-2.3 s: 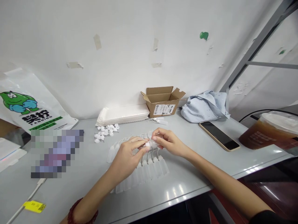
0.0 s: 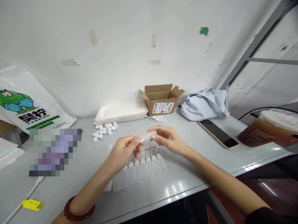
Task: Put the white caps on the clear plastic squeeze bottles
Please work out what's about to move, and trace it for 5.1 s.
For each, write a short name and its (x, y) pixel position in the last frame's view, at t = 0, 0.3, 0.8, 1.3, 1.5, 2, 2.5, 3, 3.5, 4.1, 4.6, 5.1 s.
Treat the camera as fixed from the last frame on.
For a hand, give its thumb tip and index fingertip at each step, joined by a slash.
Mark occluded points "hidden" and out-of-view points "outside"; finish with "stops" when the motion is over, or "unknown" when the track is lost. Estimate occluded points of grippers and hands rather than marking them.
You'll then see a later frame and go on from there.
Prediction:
clear plastic squeeze bottle: (149, 136) (149, 136) (150, 137) (150, 139) (150, 139) (149, 139) (150, 141) (158, 124) (161, 120) (162, 125) (162, 125) (160, 122)
white nozzle cap: (141, 138) (142, 139) (143, 141) (144, 142) (145, 143) (144, 142) (145, 144) (152, 122) (156, 119) (157, 123) (157, 123) (156, 120)
left hand: (144, 136)/(143, 149) (145, 142)/(143, 142) (146, 142)/(143, 149) (146, 141)/(140, 156) (146, 144)/(138, 157) (146, 142)/(140, 156) (145, 146)/(144, 152) (109, 130)/(111, 128) (110, 134)/(115, 132) (110, 136)/(115, 135) (109, 137)/(112, 137) (109, 137)/(111, 137)
right hand: (152, 137)/(148, 132) (152, 135)/(148, 133) (152, 137)/(149, 135) (152, 136)/(150, 135) (152, 136)/(151, 138) (151, 136)/(148, 136) (152, 134)/(151, 138) (158, 122)/(160, 122) (163, 121)/(164, 120) (163, 126)/(164, 124) (162, 128)/(164, 125) (165, 126)/(166, 125)

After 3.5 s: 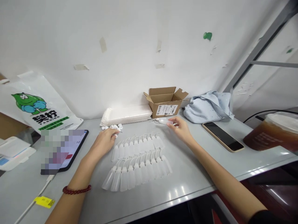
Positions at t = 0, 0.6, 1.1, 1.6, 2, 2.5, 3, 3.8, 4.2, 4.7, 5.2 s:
clear plastic squeeze bottle: (159, 142) (159, 142) (159, 142) (159, 142) (159, 142) (159, 142) (159, 142) (159, 142) (162, 142) (161, 134) (153, 137)
white nozzle cap: hidden hidden hidden hidden hidden hidden hidden hidden (130, 135) (144, 139) (145, 137)
left hand: (116, 135)/(120, 133) (115, 137)/(120, 136) (115, 138)/(118, 138) (115, 138)/(117, 138) (115, 139)/(117, 139) (115, 139)/(117, 140) (115, 139)/(117, 139) (116, 138)/(118, 137) (129, 137)/(130, 134) (146, 139)/(144, 137) (146, 135)/(145, 136)
right hand: (168, 124)/(169, 122) (167, 128)/(168, 126) (167, 130)/(168, 127) (169, 128)/(170, 127) (168, 128)/(165, 125) (169, 126)/(169, 123) (163, 128)/(165, 121) (167, 130)/(167, 127) (161, 141)/(168, 144) (159, 135)/(163, 135) (154, 141)/(154, 137)

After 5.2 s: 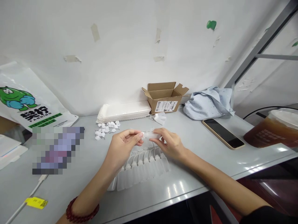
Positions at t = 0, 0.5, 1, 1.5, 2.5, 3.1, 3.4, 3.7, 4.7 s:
clear plastic squeeze bottle: (151, 135) (152, 138) (152, 137) (153, 139) (153, 137) (153, 140) (154, 139) stops
white nozzle cap: (142, 134) (144, 136) (145, 137) (145, 139) (146, 138) (145, 139) (146, 140) (148, 142) (148, 141)
left hand: (144, 133)/(142, 134) (147, 136)/(144, 138) (145, 135)/(144, 137) (148, 138)/(148, 150) (146, 137)/(148, 146) (148, 138)/(148, 148) (148, 140)/(148, 150) (149, 144)/(151, 143) (150, 139)/(150, 153)
right hand: (152, 139)/(152, 134) (153, 141)/(153, 136) (153, 141)/(154, 136) (157, 141)/(159, 139) (159, 140)/(155, 137) (157, 142)/(155, 136) (157, 139)/(154, 138) (158, 134)/(157, 140) (157, 138)/(154, 140)

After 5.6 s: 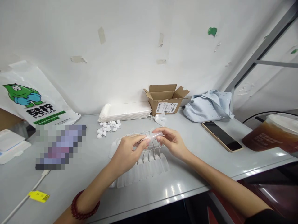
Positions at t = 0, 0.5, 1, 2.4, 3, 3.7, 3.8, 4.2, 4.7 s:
clear plastic squeeze bottle: (155, 136) (155, 138) (163, 122) stops
white nozzle cap: (148, 139) (148, 141) (157, 120) stops
clear plastic squeeze bottle: hidden hidden (154, 141) (154, 141) (157, 140) (155, 131) (154, 132) (151, 140) (151, 137)
white nozzle cap: hidden hidden hidden hidden (134, 128) (139, 132) (140, 132) (144, 133) (142, 135)
left hand: (149, 140)/(149, 148) (150, 142)/(149, 151) (114, 129)/(116, 129) (113, 132)/(115, 132) (133, 132)/(135, 127) (142, 133)/(139, 127) (142, 132)/(140, 128) (143, 133)/(144, 130) (146, 136)/(143, 131)
right hand: (156, 137)/(153, 134) (157, 135)/(155, 138) (163, 123)/(166, 122) (163, 128)/(163, 127) (155, 141)/(160, 143) (155, 134)/(160, 137) (155, 135)/(159, 138) (153, 142)/(154, 146) (157, 131)/(155, 136)

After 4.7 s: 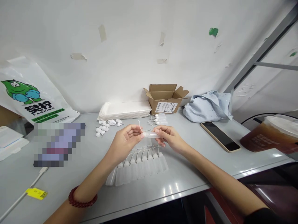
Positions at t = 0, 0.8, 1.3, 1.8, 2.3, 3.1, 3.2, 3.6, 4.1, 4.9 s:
white nozzle cap: (142, 134) (143, 134) (142, 134) (144, 134) (145, 138) (145, 135) (144, 136) (146, 136) (146, 136) (147, 139)
left hand: (145, 135)/(143, 130) (146, 136)/(145, 133) (145, 135)/(139, 133) (145, 132)/(143, 133) (148, 137)/(145, 139) (148, 133)/(148, 146) (148, 133)/(148, 146) (147, 139)/(146, 147) (148, 135)/(148, 146) (148, 138)/(147, 149)

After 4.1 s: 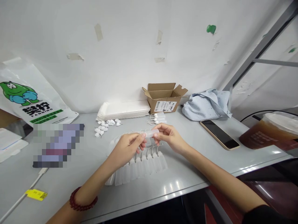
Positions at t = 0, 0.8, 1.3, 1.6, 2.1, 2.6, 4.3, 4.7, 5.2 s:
clear plastic squeeze bottle: (152, 133) (152, 136) (152, 137) (152, 137) (153, 138) (154, 137) (164, 126) stops
white nozzle cap: (144, 135) (146, 138) (147, 141) (147, 140) (148, 141) (149, 141) (159, 126) stops
white nozzle cap: hidden hidden hidden hidden hidden hidden (113, 122) (113, 122) (102, 121)
left hand: (147, 134)/(147, 146) (147, 138)/(146, 148) (148, 143)/(148, 145) (150, 139)/(148, 152) (148, 143)/(148, 149) (150, 140)/(150, 149) (120, 122)/(121, 123) (117, 121)/(117, 121) (104, 121)/(107, 120)
right hand: (154, 135)/(154, 133) (155, 134)/(153, 135) (155, 132)/(155, 138) (155, 132)/(154, 135) (154, 131)/(158, 141) (156, 129)/(158, 138) unknown

